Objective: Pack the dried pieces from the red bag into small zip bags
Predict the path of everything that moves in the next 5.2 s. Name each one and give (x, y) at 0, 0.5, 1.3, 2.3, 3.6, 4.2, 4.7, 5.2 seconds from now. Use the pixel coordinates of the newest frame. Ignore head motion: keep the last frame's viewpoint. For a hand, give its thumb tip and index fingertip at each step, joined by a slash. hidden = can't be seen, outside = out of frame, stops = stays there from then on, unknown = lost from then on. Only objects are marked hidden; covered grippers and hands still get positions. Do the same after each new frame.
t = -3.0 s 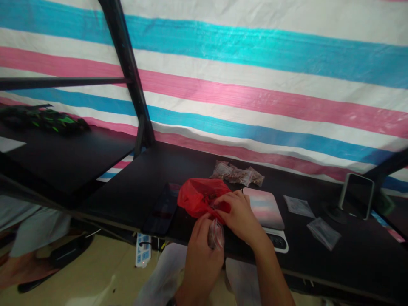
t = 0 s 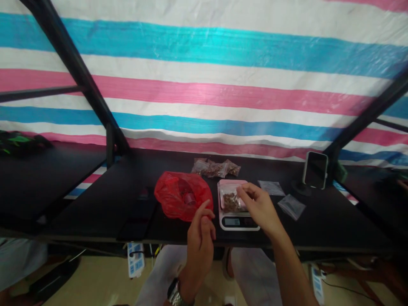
small clear zip bag: (232, 200) (241, 197) (241, 197) (204, 217) (185, 221) (195, 218) (216, 172) (205, 180)
left hand: (204, 214)/(209, 204) (208, 217)/(216, 215) (212, 218)/(221, 222) (197, 211)/(202, 216) (175, 220)/(180, 218) (179, 217)/(184, 220) (190, 214)/(190, 220) (179, 241)/(180, 253)
right hand: (236, 188)/(235, 195) (261, 181)/(255, 186) (254, 181)/(249, 184) (208, 203)/(208, 207) (184, 212)/(185, 217) (189, 217)/(188, 219) (218, 163)/(218, 165) (170, 273)/(152, 252)

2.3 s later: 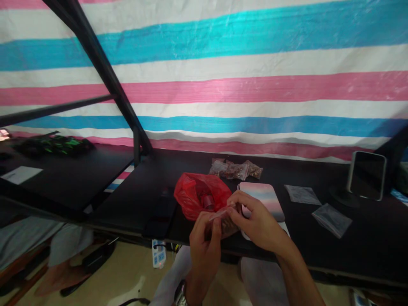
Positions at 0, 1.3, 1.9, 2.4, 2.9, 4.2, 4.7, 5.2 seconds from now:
small clear zip bag: (224, 222) (204, 225) (215, 223) (236, 173) (225, 182) hidden hidden hidden
small clear zip bag: (331, 220) (331, 220) (331, 220) (331, 220) (331, 220) (331, 220) (325, 213) (299, 247)
left hand: (218, 217)/(223, 222) (195, 224)/(200, 223) (199, 221)/(204, 225) (210, 219)/(210, 225) (199, 246)/(201, 259) unknown
right hand: (229, 208)/(229, 213) (204, 217)/(206, 223) (209, 222)/(208, 225) (240, 165)/(239, 166) (191, 280)/(173, 256) (248, 295)/(226, 279) (326, 220)/(322, 216) (308, 258)/(302, 261)

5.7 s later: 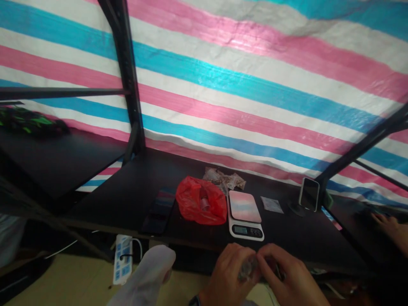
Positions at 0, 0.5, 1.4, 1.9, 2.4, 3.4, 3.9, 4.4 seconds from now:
red plastic bag: (201, 201) (201, 201) (205, 206) (200, 204) (202, 204) (204, 198) (206, 206) (205, 208)
small clear plastic cup: (205, 203) hidden hidden (209, 193) (205, 198) (210, 200) (212, 200) (214, 200)
small clear zip bag: (248, 268) (202, 218) (196, 219) (183, 218) (190, 225) (185, 210) (177, 210) (177, 213)
left hand: (260, 269)/(256, 255) (205, 213)/(201, 206) (196, 210)/(195, 205) (189, 207)/(186, 206) (192, 212)/(186, 211) (198, 196)/(187, 200) (194, 200)/(181, 201) (189, 204)/(183, 202)
right hand: (257, 255)/(256, 264) (210, 203)/(205, 203) (221, 204)/(216, 202) (203, 197)/(208, 194) (202, 203)/(205, 200) (206, 206)/(201, 200) (209, 200)/(205, 200) (215, 199)/(214, 196)

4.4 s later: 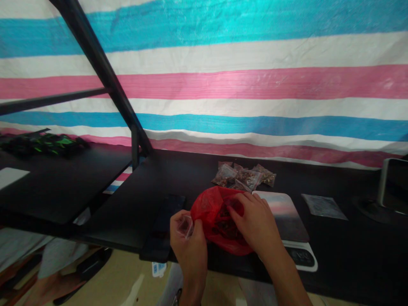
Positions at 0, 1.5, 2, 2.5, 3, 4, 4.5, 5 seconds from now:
red plastic bag: (221, 219) (219, 212) (216, 213) (213, 217) (213, 217) (226, 213) stops
small clear plastic cup: (232, 207) (218, 202) (214, 203) hidden hidden (234, 207) (228, 200) (219, 200)
small clear zip bag: (186, 227) (186, 208) (182, 211) (179, 212) (178, 214) (218, 216) (215, 213) (212, 212)
left hand: (197, 218)/(189, 215) (199, 199)/(190, 198) (197, 201)/(188, 199) (194, 201)/(185, 199) (192, 203)/(182, 199) (232, 220)/(221, 202) (228, 211)/(222, 204) (224, 209)/(220, 201)
right hand: (232, 205)/(230, 201) (224, 198)/(221, 195) (219, 202)/(216, 199) (218, 202)/(216, 201) (218, 202)/(214, 202) (237, 206)/(234, 205) (235, 198)/(231, 194) (228, 206)/(222, 195)

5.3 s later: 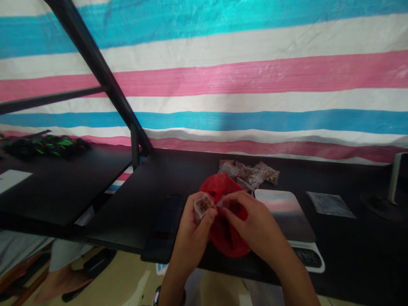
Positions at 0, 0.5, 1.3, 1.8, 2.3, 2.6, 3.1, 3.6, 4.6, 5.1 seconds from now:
red plastic bag: (227, 215) (227, 215) (227, 215) (220, 212) (221, 222) (220, 219) (222, 220) (222, 220) (221, 212) (221, 219)
small clear plastic cup: (222, 205) (241, 202) (239, 201) (238, 208) (236, 210) (230, 213) (231, 215) (230, 219) (220, 209) (226, 213)
small clear zip bag: (203, 207) (210, 212) (214, 235) (207, 223) (199, 233) (202, 222) (199, 219) (199, 215) (201, 217) (187, 212)
left hand: (215, 206)/(210, 200) (221, 209)/(216, 204) (227, 238)/(226, 235) (221, 221)/(220, 222) (216, 227)/(214, 234) (219, 215)/(217, 222) (217, 213)/(212, 215) (212, 209)/(207, 210) (213, 211)/(205, 209) (202, 200)/(195, 203)
right hand: (225, 207)/(222, 202) (242, 204)/(238, 201) (242, 203)/(235, 198) (240, 211)/(232, 207) (239, 212)/(232, 209) (234, 217)/(226, 215) (227, 220)/(220, 219) (230, 224)/(219, 219) (228, 215)/(215, 209) (228, 219)/(219, 213)

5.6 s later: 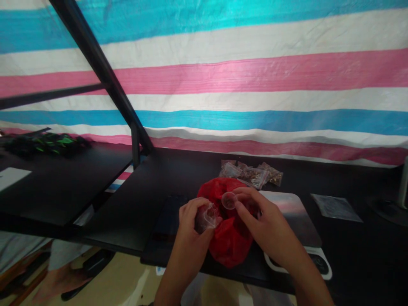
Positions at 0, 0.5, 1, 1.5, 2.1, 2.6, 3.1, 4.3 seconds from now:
small clear plastic cup: (229, 201) (211, 206) (226, 212) (221, 240) (215, 207) stops
small clear zip bag: (206, 218) (205, 218) (185, 209) (194, 210) (192, 213) (191, 212) (187, 216) (185, 215)
left hand: (212, 221)/(209, 205) (218, 213)/(210, 201) (195, 202)/(189, 199) (203, 200)/(199, 201) (203, 202)/(201, 204) (204, 199)/(199, 203) (195, 197)/(193, 200) (193, 198)/(191, 200)
right hand: (235, 203)/(229, 196) (221, 214)/(214, 200) (230, 216)/(225, 201) (227, 243)/(216, 237) (216, 211)/(210, 203) (221, 208)/(215, 201) (219, 210)/(217, 205) (221, 210)/(217, 207)

